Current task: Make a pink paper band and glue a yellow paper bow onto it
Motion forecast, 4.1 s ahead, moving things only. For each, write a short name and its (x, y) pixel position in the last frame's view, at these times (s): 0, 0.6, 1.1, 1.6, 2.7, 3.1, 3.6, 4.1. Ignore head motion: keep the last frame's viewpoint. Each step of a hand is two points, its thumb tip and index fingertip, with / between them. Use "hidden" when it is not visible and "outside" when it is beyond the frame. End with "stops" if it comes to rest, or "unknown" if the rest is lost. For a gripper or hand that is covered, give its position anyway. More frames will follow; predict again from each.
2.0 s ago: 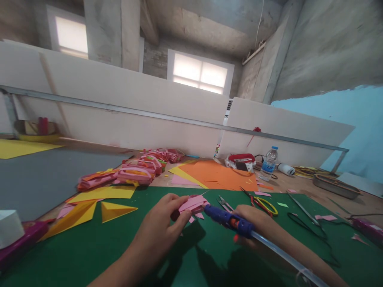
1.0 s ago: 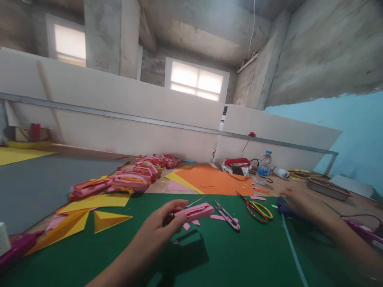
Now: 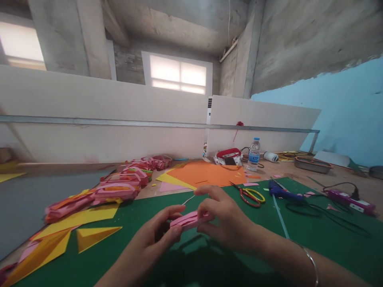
folded pink paper band: (189, 220) (185, 227) (187, 213) (187, 212) (188, 218) (179, 209) (176, 207) (174, 205)
pink thread snips: (217, 207) (217, 207) (217, 207) (217, 207) (222, 208) (223, 208) (218, 195) (208, 201)
left hand: (183, 222)/(185, 211) (188, 229)/(191, 211) (182, 221)/(180, 205) (183, 219)/(184, 211) (180, 216)/(183, 214) (171, 207)/(173, 206) stops
right hand: (201, 228)/(200, 220) (194, 234)/(191, 230) (205, 223)/(199, 212) (205, 208)/(201, 207) (212, 204)/(209, 209) (225, 201)/(226, 200) (228, 199)/(223, 201) (211, 210)/(200, 199)

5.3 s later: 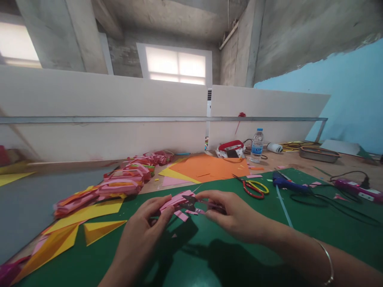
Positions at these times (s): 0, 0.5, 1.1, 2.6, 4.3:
folded pink paper band: (178, 201) (178, 203) (179, 200) (172, 205) (178, 209)
pink thread snips: (205, 205) (203, 205) (222, 194) (236, 198) (236, 198)
right hand: (204, 214)/(194, 201) (204, 215)/(192, 202) (229, 195)/(225, 195) (180, 204)/(180, 209) (196, 200)/(195, 209)

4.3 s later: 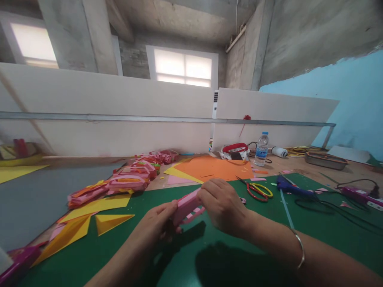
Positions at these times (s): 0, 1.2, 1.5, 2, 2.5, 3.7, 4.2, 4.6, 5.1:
folded pink paper band: (187, 205) (191, 203) (197, 203) (143, 205) hidden (154, 196) stops
folded yellow paper: (109, 222) (109, 222) (109, 222) (109, 222) (114, 204) (202, 205) (204, 199) (206, 197) (203, 196)
right hand: (203, 198)/(202, 206) (206, 200)/(201, 187) (206, 200)/(205, 189) (155, 197)/(154, 187) (121, 204)/(121, 211) (208, 213)/(207, 219) (211, 206)/(211, 213) (211, 201)/(205, 190) (206, 214)/(205, 218)

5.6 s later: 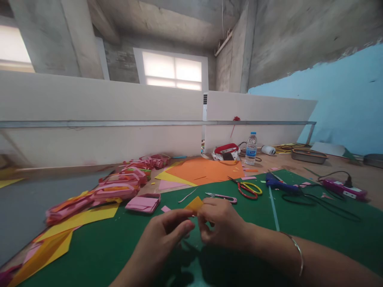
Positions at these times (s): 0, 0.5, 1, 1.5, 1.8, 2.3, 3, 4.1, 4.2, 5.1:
folded yellow paper: (194, 206) (191, 209) (191, 213) (191, 206) (189, 208) (191, 214) (190, 219) (193, 218) (193, 218) (195, 236)
left hand: (194, 223)/(195, 219) (188, 224)/(173, 194) (190, 224)/(173, 189) (175, 203)/(176, 198) (177, 199)/(183, 208) (185, 207)/(186, 211) (185, 211)/(185, 203) (189, 217)/(188, 227) (189, 217)/(189, 227) (192, 217)/(198, 232)
right hand: (202, 224)/(202, 227) (196, 229)/(192, 234) (200, 228)/(200, 237) (200, 222)/(192, 223) (200, 223)/(186, 216) (195, 214)/(187, 213) (193, 226)/(189, 222) (200, 215)/(200, 216) (200, 214)/(199, 217) (206, 226)/(197, 227)

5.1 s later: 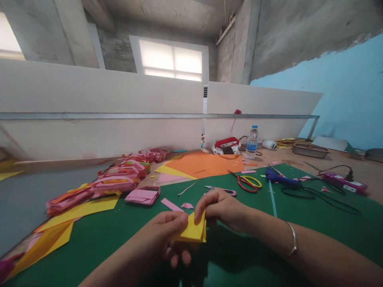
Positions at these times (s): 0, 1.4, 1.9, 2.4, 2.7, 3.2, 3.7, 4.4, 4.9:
folded yellow paper: (193, 228) (189, 209) (193, 214) (196, 217) (195, 218) (190, 216) (193, 216) (193, 209) (195, 214)
left hand: (191, 210)/(197, 224) (192, 216)/(194, 223) (195, 220)/(194, 230) (200, 223)/(201, 229) (202, 227)/(201, 231) (203, 223)/(197, 238) (200, 223)/(200, 233) (189, 206)/(191, 218) (196, 219)/(198, 223)
right hand: (205, 218)/(196, 220) (197, 212)/(195, 217) (195, 210)/(194, 213) (197, 208)/(195, 212) (197, 208)/(194, 212) (190, 221)/(189, 213) (203, 224)/(191, 209) (207, 216)/(207, 212) (198, 209)/(194, 203)

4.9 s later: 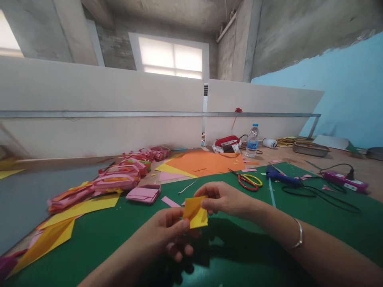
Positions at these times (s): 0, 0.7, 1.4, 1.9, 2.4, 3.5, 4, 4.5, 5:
folded yellow paper: (196, 212) (192, 208) (192, 210) (194, 208) (195, 207) (192, 216) (191, 218) (192, 220) (187, 218)
left hand: (196, 216)/(198, 221) (192, 209)/(193, 213) (185, 216)/(187, 208) (190, 223)/(192, 193) (186, 211)/(191, 204) (198, 222)/(200, 222) (199, 229)/(200, 240) (200, 235)/(197, 228) (198, 231)/(194, 224)
right hand: (199, 207)/(194, 201) (200, 206)/(198, 198) (205, 208)/(196, 205) (206, 204)/(200, 201) (204, 208)/(195, 206) (199, 207)/(199, 211) (198, 209)/(197, 212) (195, 232)/(199, 221) (209, 187)/(204, 187)

